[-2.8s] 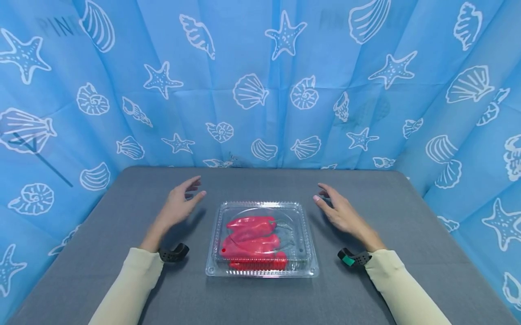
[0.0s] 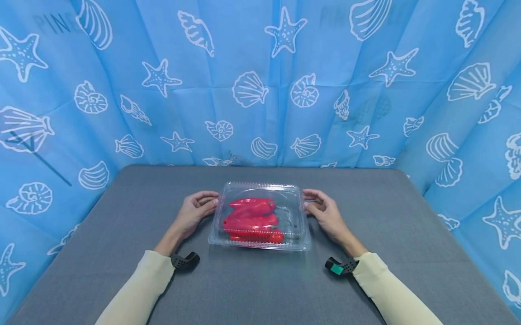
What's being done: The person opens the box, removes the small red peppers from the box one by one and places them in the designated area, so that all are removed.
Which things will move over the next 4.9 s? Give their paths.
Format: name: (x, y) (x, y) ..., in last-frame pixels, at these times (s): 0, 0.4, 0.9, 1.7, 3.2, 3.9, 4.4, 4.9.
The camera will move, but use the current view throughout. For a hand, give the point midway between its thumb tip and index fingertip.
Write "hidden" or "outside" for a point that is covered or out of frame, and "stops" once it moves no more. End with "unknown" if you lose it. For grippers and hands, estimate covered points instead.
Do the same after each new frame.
clear plastic clamshell box: (260, 218) (262, 214) (260, 209) stops
left hand: (223, 198) (222, 196) (230, 194) (235, 200) stops
right hand: (310, 199) (311, 197) (307, 198) (297, 209) (294, 213) (292, 211) stops

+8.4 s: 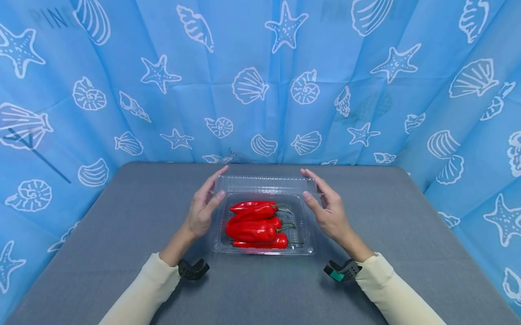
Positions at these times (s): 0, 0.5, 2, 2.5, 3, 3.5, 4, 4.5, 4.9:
clear plastic clamshell box: (264, 222) (263, 224) (262, 237) stops
left hand: (230, 182) (231, 181) (229, 191) (230, 193) (229, 197) (229, 196) (229, 196) (229, 188) (253, 215)
right hand: (310, 184) (310, 182) (303, 196) stops

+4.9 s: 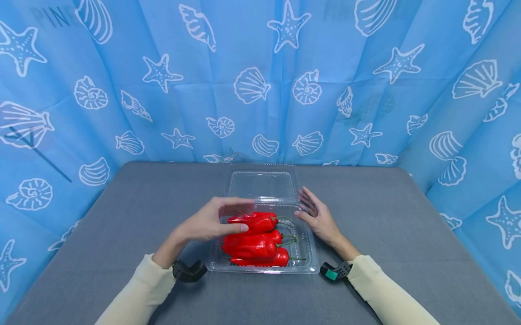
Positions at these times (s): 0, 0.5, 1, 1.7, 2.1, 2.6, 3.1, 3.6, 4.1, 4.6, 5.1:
small red pepper: (251, 247) (251, 247) (250, 250) (245, 230) (227, 209) (210, 193) (200, 193) (204, 203) stops
left hand: (255, 216) (265, 243) (265, 251) (255, 226) (237, 205) (218, 184) (205, 181) (207, 192) stops

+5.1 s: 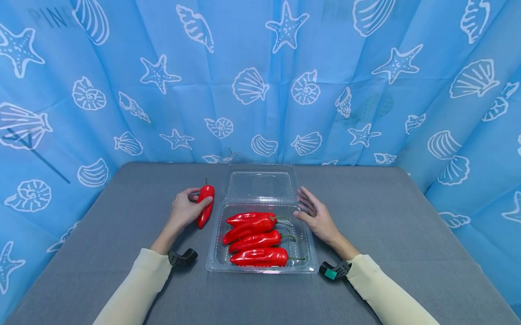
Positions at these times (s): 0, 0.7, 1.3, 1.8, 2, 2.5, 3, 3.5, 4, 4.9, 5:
small red pepper: (249, 229) (249, 229) (249, 229) (249, 229) (249, 229) (249, 229) (249, 232) (250, 233) (250, 226) (210, 195) (205, 191)
left hand: (209, 195) (204, 186) (233, 191) (256, 212) (261, 217) (264, 225) (265, 232) (263, 231) (263, 222) (220, 180) (213, 177)

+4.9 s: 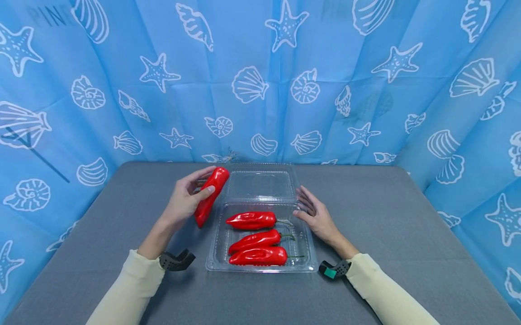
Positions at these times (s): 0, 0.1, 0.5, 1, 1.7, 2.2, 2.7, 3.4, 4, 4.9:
small red pepper: (210, 194) (204, 190) (189, 189) (185, 199) (187, 202) stops
left hand: (220, 179) (213, 176) (193, 175) (190, 187) (191, 190) (193, 192) (192, 193) (192, 193) (192, 192) (210, 184)

